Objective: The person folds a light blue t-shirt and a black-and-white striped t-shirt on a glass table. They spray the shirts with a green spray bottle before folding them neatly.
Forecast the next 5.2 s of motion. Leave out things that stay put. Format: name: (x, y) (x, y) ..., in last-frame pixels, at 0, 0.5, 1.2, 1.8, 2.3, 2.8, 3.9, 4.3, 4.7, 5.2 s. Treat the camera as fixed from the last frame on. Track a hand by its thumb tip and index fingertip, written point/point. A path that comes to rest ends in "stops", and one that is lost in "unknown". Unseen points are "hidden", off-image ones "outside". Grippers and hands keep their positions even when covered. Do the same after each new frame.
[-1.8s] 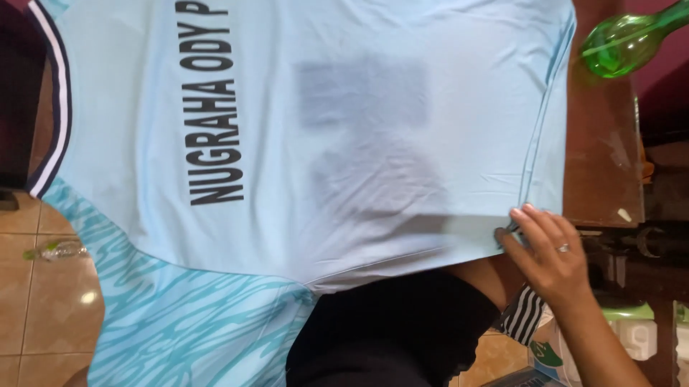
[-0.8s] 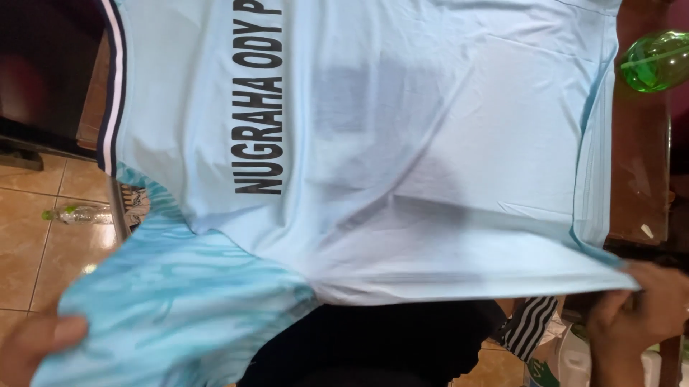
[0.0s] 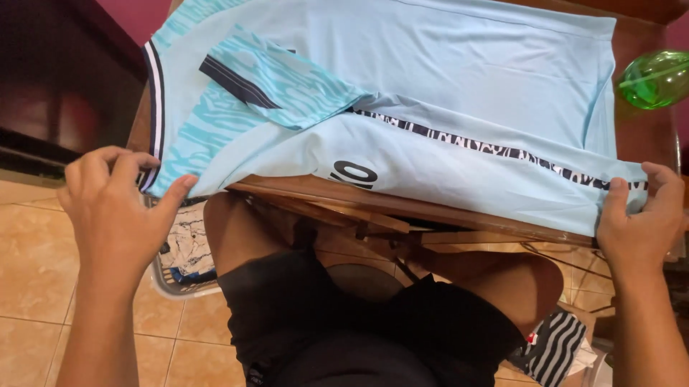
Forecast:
light blue t-shirt: (377, 113) (386, 111) (400, 102) (395, 101) (388, 104) (386, 104) (383, 108) (384, 101) (388, 102) (393, 104)
left hand: (187, 176)/(154, 165) (198, 146)/(174, 144) (218, 13)/outside (197, 134)/(178, 118) (172, 146)/(156, 143) (263, 156)/(242, 112) (283, 114)/(314, 62) (262, 45)/(259, 30) (256, 41)/(237, 49) (247, 134)/(233, 123)
right hand: (622, 182)/(649, 166) (635, 186)/(656, 170) (649, 205)/(665, 191) (650, 212)/(673, 200) (647, 207)/(675, 188) (623, 275)/(618, 243) (646, 210)/(632, 221) (628, 195)/(646, 189) (521, 197)/(538, 186) (340, 190)/(340, 185)

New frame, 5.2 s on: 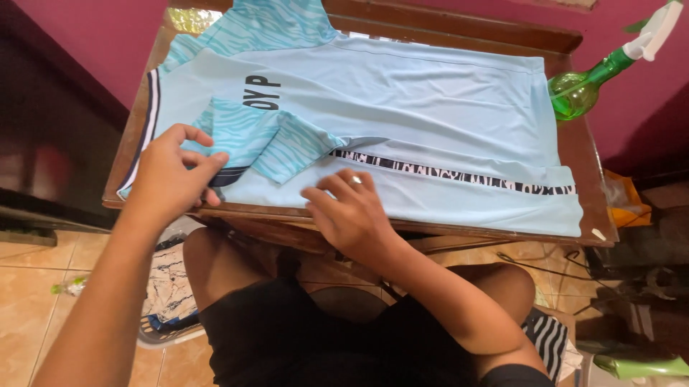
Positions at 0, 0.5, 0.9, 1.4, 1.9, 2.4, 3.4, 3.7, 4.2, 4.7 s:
light blue t-shirt: (350, 124) (347, 121) (342, 123) (341, 125) (330, 125) (334, 129) (353, 125) (353, 132) (346, 127) (346, 149)
left hand: (223, 157)/(211, 150) (214, 147)/(206, 140) (213, 145)/(205, 144) (155, 145)/(147, 143) (147, 176)/(130, 164) (268, 159)/(241, 119) (254, 7)/outside outside outside (231, 125)/(201, 150)
right hand: (311, 200)/(310, 196) (300, 171)/(293, 173) (297, 170)/(288, 176) (329, 186)/(321, 193) (337, 187)/(328, 158) (336, 187)/(333, 151) (524, 72)/(507, 46) (523, 66)/(518, 56) (546, 101)/(543, 106) (571, 130)/(559, 135)

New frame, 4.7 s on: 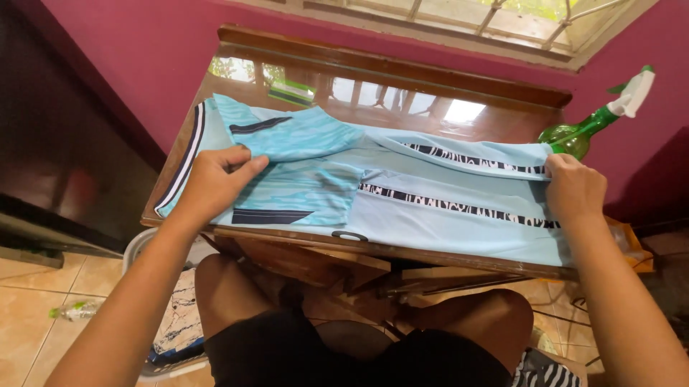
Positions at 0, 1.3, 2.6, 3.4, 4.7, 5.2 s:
light blue t-shirt: (361, 183) (356, 185) (358, 180) (347, 178) (340, 178) (316, 173)
left hand: (264, 156)/(236, 177) (263, 174)/(266, 165) (264, 214)/(243, 163) (447, 185)/(449, 179) (511, 222)/(500, 186) (494, 239)/(481, 202)
right hand: (567, 174)/(556, 178) (572, 206)/(560, 183) (550, 181)/(585, 174) (574, 208)/(573, 205) (544, 195)/(563, 189) (451, 169)/(459, 133)

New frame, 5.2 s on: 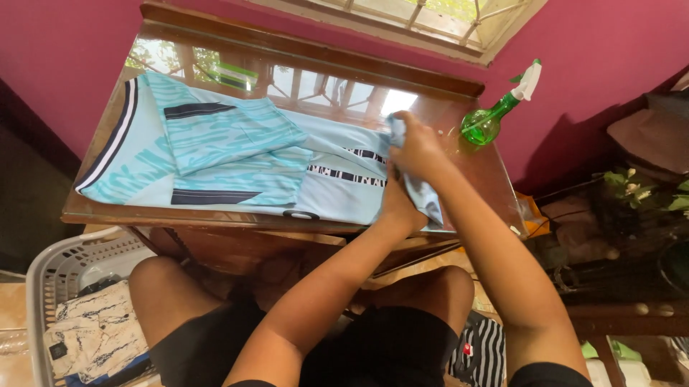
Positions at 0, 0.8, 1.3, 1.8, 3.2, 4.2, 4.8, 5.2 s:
light blue t-shirt: (264, 161) (265, 165) (273, 158) (280, 165) (301, 162) (259, 161) (336, 161) (306, 162)
left hand: (432, 212)/(419, 180) (424, 246)/(405, 220) (421, 222)/(421, 223) (428, 220)/(428, 227) (450, 216)/(452, 211) (368, 225)/(365, 205) (427, 195)/(429, 193) (315, 188)/(308, 193)
right hand: (392, 152)/(396, 119) (378, 218)/(376, 166) (412, 135)/(414, 129) (421, 128)/(419, 135) (432, 120)/(444, 122) (355, 119)/(378, 116) (416, 105)/(431, 92) (292, 90)/(306, 61)

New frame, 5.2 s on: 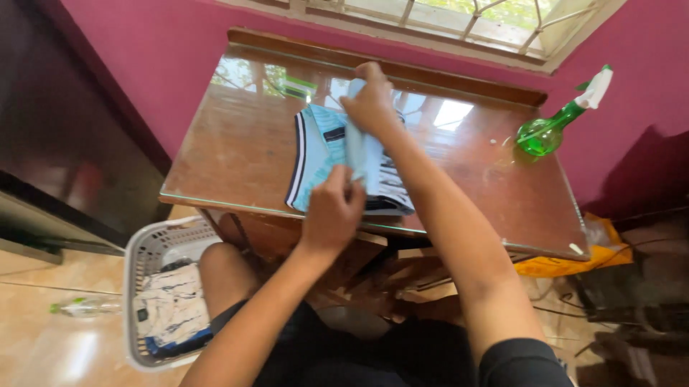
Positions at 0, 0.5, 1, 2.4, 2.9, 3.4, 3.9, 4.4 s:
green spray bottle: (559, 121) (559, 121) (559, 121) (559, 121) (554, 118) (468, 214) (492, 208) (556, 169)
left hand: (356, 184)/(350, 188) (322, 207)/(320, 184) (316, 201)/(322, 193) (394, 209)/(390, 186) (374, 221)/(378, 205) (325, 214)/(334, 193) (304, 209)/(311, 193) (302, 216)/(337, 207)
right hand: (343, 98)/(358, 72) (406, 104)/(417, 89) (338, 104)/(337, 100) (400, 114)/(416, 112) (559, 90)/(596, 74) (427, 217)/(430, 222) (455, 211)/(442, 206) (569, 135)/(577, 125)

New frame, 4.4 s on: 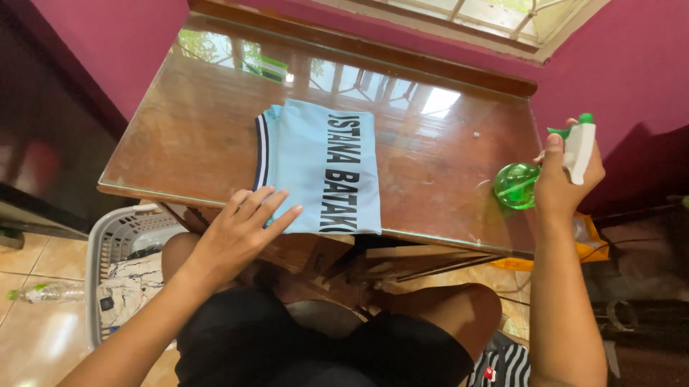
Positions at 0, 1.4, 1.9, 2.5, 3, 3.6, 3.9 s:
light blue t-shirt: (320, 167) (377, 217) (395, 228) (368, 175) stops
green spray bottle: (540, 172) (543, 179) (543, 179) (543, 179) (467, 251) (460, 257) (529, 191)
left hand: (259, 217)/(296, 208) (308, 229)/(334, 220) (331, 221)/(343, 212) (283, 127)/(285, 122) (289, 134)/(285, 130) (325, 163)/(311, 175) (322, 174)/(302, 188)
right hand: (556, 135)/(566, 124) (417, 259)/(414, 241) (454, 233)/(453, 226) (589, 174)/(649, 176) (442, 245)/(446, 237) (426, 243)/(439, 245) (526, 151)/(534, 162)

